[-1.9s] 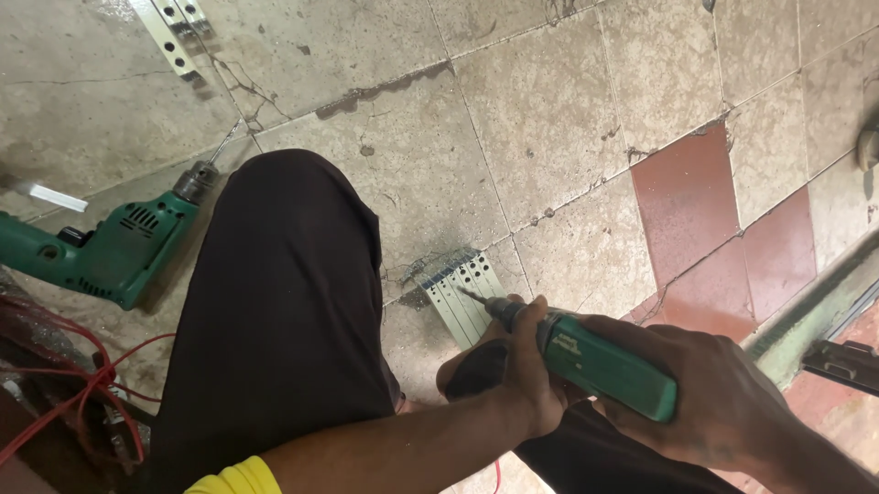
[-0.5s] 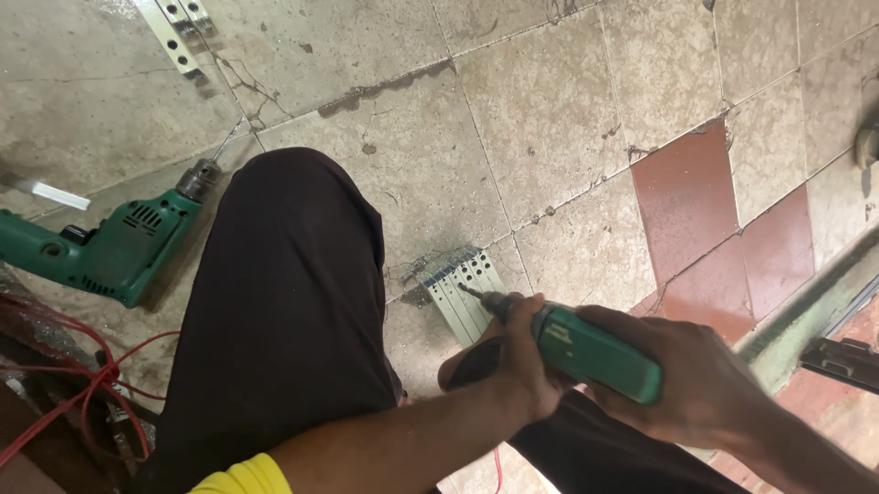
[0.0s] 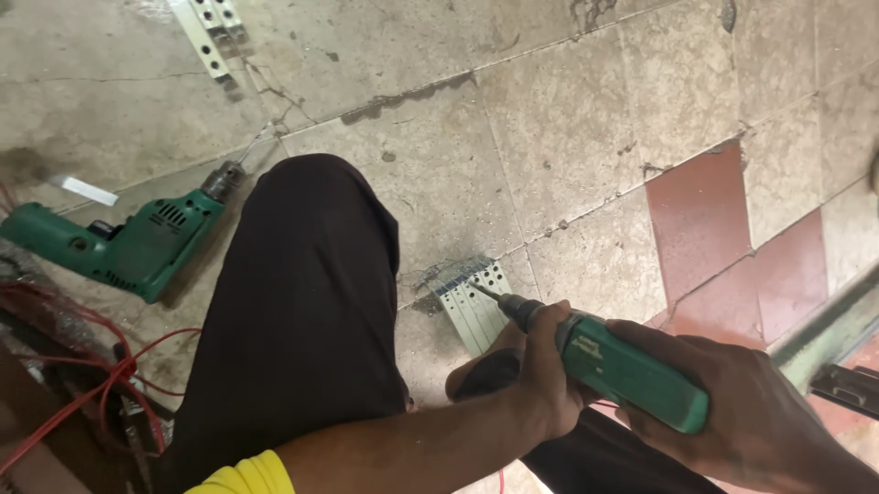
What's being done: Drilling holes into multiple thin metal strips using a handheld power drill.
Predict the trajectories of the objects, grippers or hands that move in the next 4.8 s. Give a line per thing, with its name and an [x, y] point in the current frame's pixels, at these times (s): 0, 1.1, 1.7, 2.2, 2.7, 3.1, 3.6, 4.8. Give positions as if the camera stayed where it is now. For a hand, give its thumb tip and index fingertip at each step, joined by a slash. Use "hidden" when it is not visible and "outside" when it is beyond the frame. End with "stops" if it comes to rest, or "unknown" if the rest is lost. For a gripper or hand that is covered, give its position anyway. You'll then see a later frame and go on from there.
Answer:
green power drill: [606, 361] [597, 353] [594, 353] [601, 379] [591, 374] stops
left hand: [562, 309]/[593, 325] [547, 302]/[590, 316] [546, 303]/[584, 318] [552, 320]/[583, 331] [537, 315]/[572, 319] [537, 316]/[580, 324] [535, 316]/[562, 317] [537, 316]/[547, 310]
right hand: [623, 422]/[617, 333] [613, 407]/[594, 317] [601, 407]/[588, 319] [617, 440]/[608, 345] [605, 427]/[586, 334] stops

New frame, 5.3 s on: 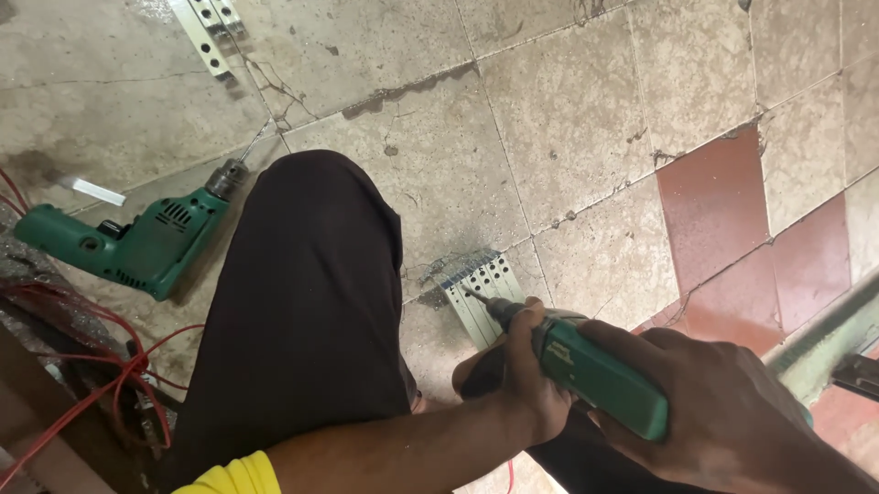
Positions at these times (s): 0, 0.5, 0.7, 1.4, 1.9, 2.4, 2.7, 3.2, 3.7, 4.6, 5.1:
green power drill: [582, 366] [582, 366] [581, 365] [569, 354] [591, 381] [572, 380] [570, 375] [569, 371] [571, 380] [572, 376] [563, 383]
left hand: [529, 306]/[572, 314] [530, 310]/[571, 316] [530, 308]/[571, 315] [520, 302]/[567, 309] [533, 324]/[537, 308] [519, 325]/[538, 305] [518, 319]/[539, 303] [519, 316]/[538, 305] [518, 325]/[543, 309] stops
right hand: [596, 421]/[581, 327] [595, 422]/[588, 329] [603, 427]/[587, 332] [582, 402]/[566, 312] [605, 439]/[591, 341] [605, 441]/[579, 337] [592, 433]/[570, 331] [593, 427]/[573, 330] [594, 432]/[565, 333] [594, 431]/[569, 331] [594, 451]/[563, 338]

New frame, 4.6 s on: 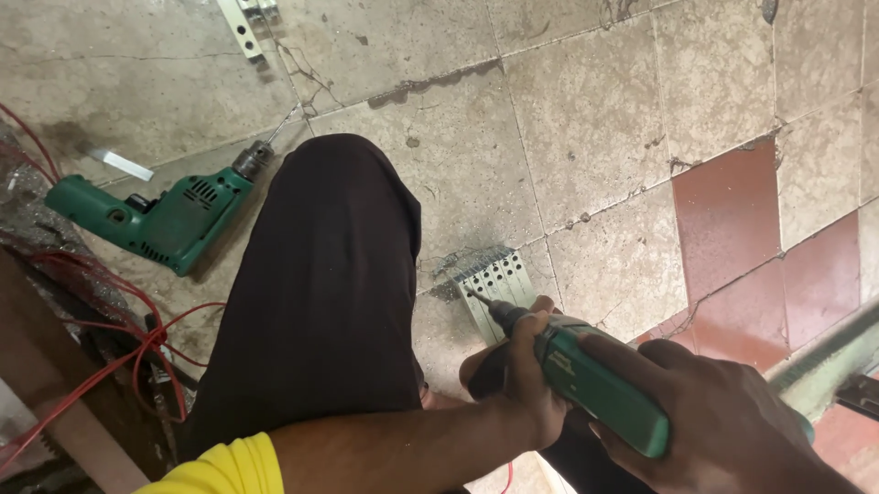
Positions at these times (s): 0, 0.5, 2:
green power drill: [585, 376] [576, 382] [566, 375]
right hand: [607, 432]/[584, 330] [606, 451]/[578, 337] [590, 436]/[577, 338]

